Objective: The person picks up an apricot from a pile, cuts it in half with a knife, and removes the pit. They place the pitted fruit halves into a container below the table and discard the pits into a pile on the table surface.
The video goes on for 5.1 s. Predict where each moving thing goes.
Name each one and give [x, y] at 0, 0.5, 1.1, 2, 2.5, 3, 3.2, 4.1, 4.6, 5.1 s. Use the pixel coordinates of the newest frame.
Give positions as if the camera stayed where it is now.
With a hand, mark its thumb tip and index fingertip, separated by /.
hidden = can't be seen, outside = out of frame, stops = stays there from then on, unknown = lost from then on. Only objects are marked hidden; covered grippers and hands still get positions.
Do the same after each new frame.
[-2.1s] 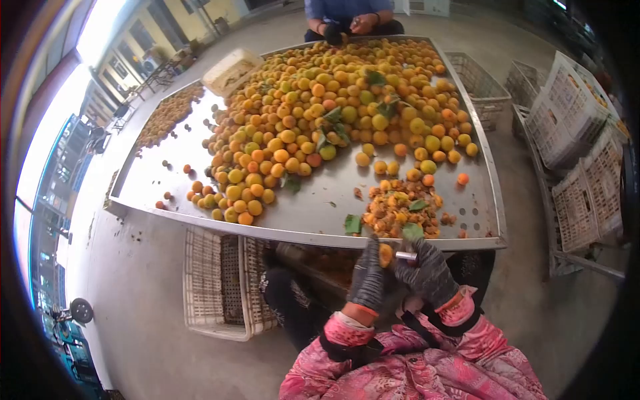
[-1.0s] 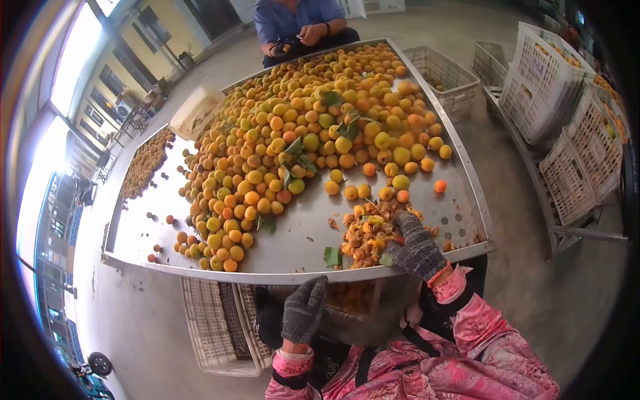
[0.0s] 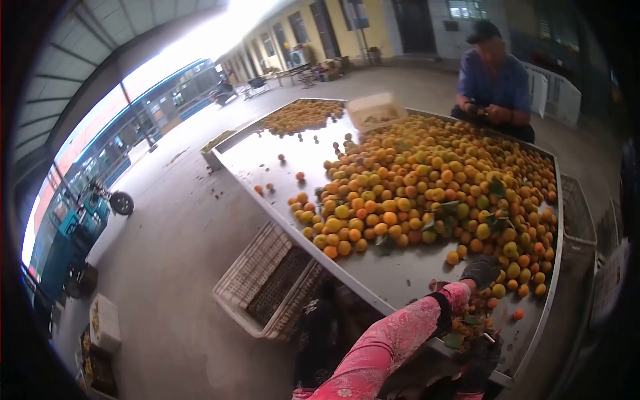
curved knife with red handle: [489, 338] [487, 339] [459, 349] [446, 350] [448, 355] [451, 356] [476, 348] [438, 360] [436, 360] [439, 349]
deep orange apricot: hidden hidden [430, 315] [432, 326] [434, 344] [437, 339] [436, 343] [432, 335] stops
left hand: [496, 272]/[495, 261] [445, 283]/[453, 277] [424, 320]/[433, 305] [430, 333]/[435, 318] [433, 351]/[437, 334] [435, 347]/[437, 334] [433, 347]/[437, 330] [427, 338]/[434, 325] [427, 344]/[431, 333] [433, 348]/[439, 337]
right hand: [489, 341]/[488, 335] [482, 340]/[486, 332] [450, 358]/[458, 347] [434, 356]/[442, 346] [436, 358]/[451, 345] [441, 358]/[450, 347] [458, 351]/[464, 341] [428, 369]/[443, 357] [421, 373]/[431, 358] [425, 372]/[429, 357]

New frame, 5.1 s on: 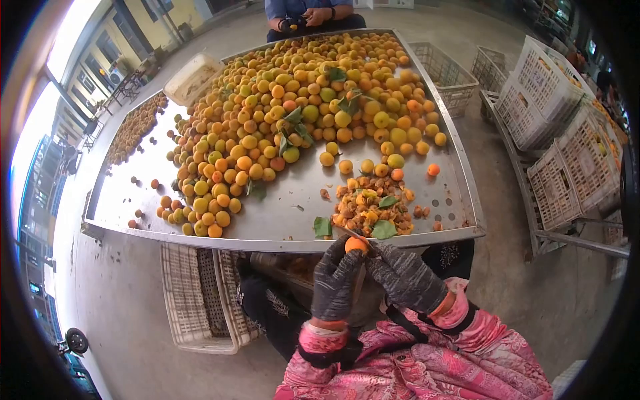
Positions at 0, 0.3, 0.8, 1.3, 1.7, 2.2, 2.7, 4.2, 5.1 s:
curved knife with red handle: [372, 250] [374, 253] [368, 256] [371, 254] [371, 251] [362, 257] [344, 258] [372, 257] [366, 270]
deep orange apricot: [357, 246] [359, 243] [356, 246] [354, 248] [357, 260] [342, 266] [329, 267] hidden hidden
left hand: [363, 255]/[361, 239] [355, 251]/[356, 237] [351, 253]/[355, 243] [359, 250]/[360, 240] [346, 259]/[358, 255] [319, 257]/[333, 252] [282, 270]/[291, 260] [352, 273]/[349, 255] [349, 270]/[354, 262]
right hand: [379, 280]/[368, 264] [377, 276]/[373, 257] [371, 280]/[364, 263] [371, 275]/[363, 262] [368, 269]/[365, 241] [345, 282]/[350, 253] [335, 275]/[325, 258] [361, 269]/[359, 253] [354, 279]/[353, 268]

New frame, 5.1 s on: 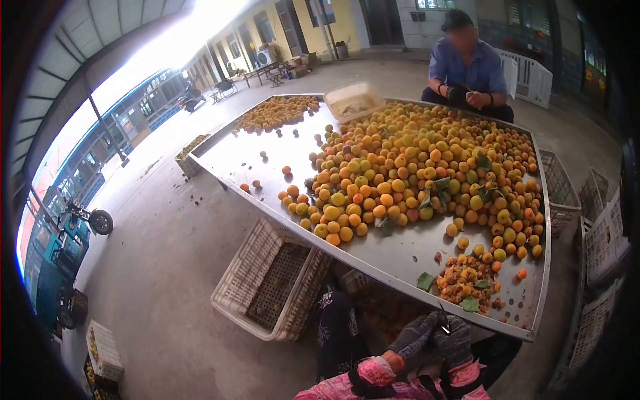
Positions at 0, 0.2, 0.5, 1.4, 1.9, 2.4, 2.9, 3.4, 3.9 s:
curved knife with red handle: [446, 327] [453, 321] [480, 289] [496, 290] [487, 289] [476, 288] [474, 307] [468, 316] [507, 313]
yellow-orange apricot: hidden hidden hidden hidden [429, 223] [463, 281] [460, 305] [428, 293] [395, 279]
green leaf: [385, 226] [385, 226] [385, 226] [415, 237] [437, 245] [450, 265] [463, 285] [474, 303] [477, 299]
left hand: [434, 321]/[438, 318] [424, 328]/[430, 315] [401, 326]/[394, 330] [385, 213]/[374, 201] [433, 232]/[428, 212] [456, 294]/[469, 268] [454, 318]/[468, 290] [455, 315]/[461, 290] [400, 288]/[391, 269]
right hand: [433, 330]/[437, 321] [442, 319]/[445, 317] [470, 289]/[474, 282] [494, 291]/[493, 285] [485, 293]/[486, 282] [468, 292]/[463, 288] [467, 310]/[462, 308] [464, 314]/[466, 312] [497, 311]/[496, 312]

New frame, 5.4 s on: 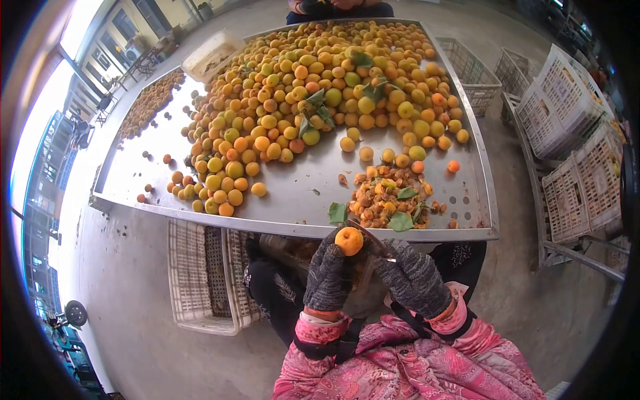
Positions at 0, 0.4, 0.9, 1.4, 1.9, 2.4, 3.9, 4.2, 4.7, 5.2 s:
curved knife with red handle: [386, 257] [385, 260] [386, 256] [387, 253] [386, 261] [388, 265] [388, 247] [382, 243] stops
yellow-orange apricot: [349, 241] [353, 237] [363, 237] [358, 237] [360, 240] [361, 243] [370, 237] [366, 235] [363, 244] [367, 235]
left hand: [335, 245]/[345, 229] [350, 247]/[354, 223] [362, 249]/[355, 222] [355, 248]/[354, 227] [348, 250]/[357, 230] [359, 249]/[367, 235] [365, 245]/[366, 231] [369, 250]/[366, 235] [372, 244]/[373, 238] [373, 237]/[370, 224]
right hand: [381, 268]/[380, 247] [376, 273]/[378, 250] [378, 270]/[377, 250] [380, 272]/[376, 255] [376, 275]/[378, 256] [376, 276]/[378, 256] [390, 271]/[382, 250] [382, 270]/[379, 252] [343, 239]/[333, 219] [350, 250]/[341, 229]

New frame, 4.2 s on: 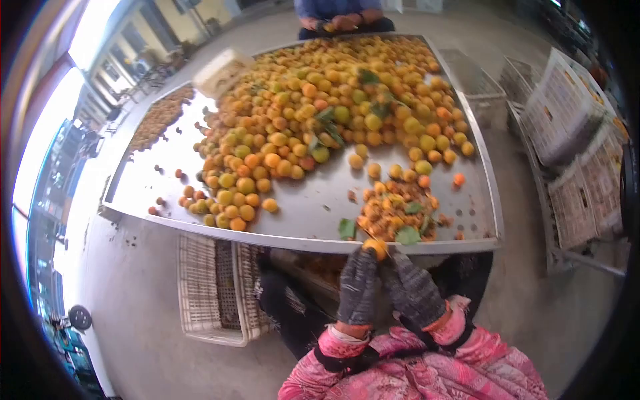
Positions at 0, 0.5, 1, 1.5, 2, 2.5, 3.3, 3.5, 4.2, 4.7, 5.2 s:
curved knife with red handle: [389, 256] [389, 257] [389, 257] [389, 258] [380, 260] [404, 267] [385, 272] [386, 275] [404, 241] [463, 251] [468, 241]
yellow-orange apricot: [374, 249] [371, 257] [375, 249] [375, 256] [369, 253] [348, 251] [374, 278] [364, 276] [325, 275] [383, 268] [392, 270]
left hand: [377, 263]/[374, 248] [380, 257]/[380, 251] [380, 250]/[377, 238] [378, 262]/[379, 248] [367, 256]/[373, 247] [354, 254]/[361, 247] [362, 269]/[372, 264] [344, 264]/[358, 262] [307, 267]/[330, 261] [393, 271]/[381, 251] [393, 269]/[386, 252]
right hand: [390, 282]/[387, 265] [352, 252]/[342, 233] [359, 263]/[350, 243] [396, 301]/[380, 274] [380, 288]/[380, 269] [392, 283]/[390, 266] [367, 292]/[372, 262] [363, 291]/[371, 270] [385, 237]/[376, 230] [430, 237]/[436, 218] [436, 236]/[439, 226]

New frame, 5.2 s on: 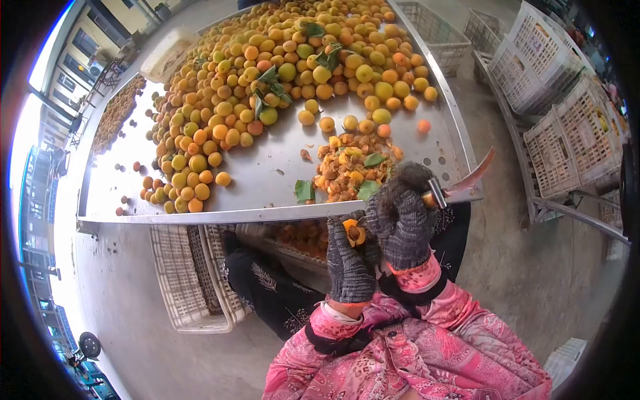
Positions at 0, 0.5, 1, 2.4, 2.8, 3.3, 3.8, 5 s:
curved knife with red handle: [437, 193] [425, 182] [384, 202] [339, 265] [342, 253] [337, 247] [319, 248] [392, 156]
yellow-orange apricot: [354, 233] [355, 235] hidden hidden hidden hidden [317, 247] hidden
left hand: [353, 232]/[345, 213] [341, 228]/[356, 219] [358, 235]/[369, 227] [329, 257]/[341, 245] [323, 230]/[343, 232] [329, 240]/[343, 234] [303, 240]/[322, 232] [313, 119]/[299, 108]
right hand: [395, 189]/[398, 177] [389, 185]/[387, 179] [356, 224]/[350, 213] [334, 252]/[331, 242] [346, 260]/[339, 235] [341, 263]/[339, 243] [323, 256]/[324, 238] [386, 172]/[388, 159]

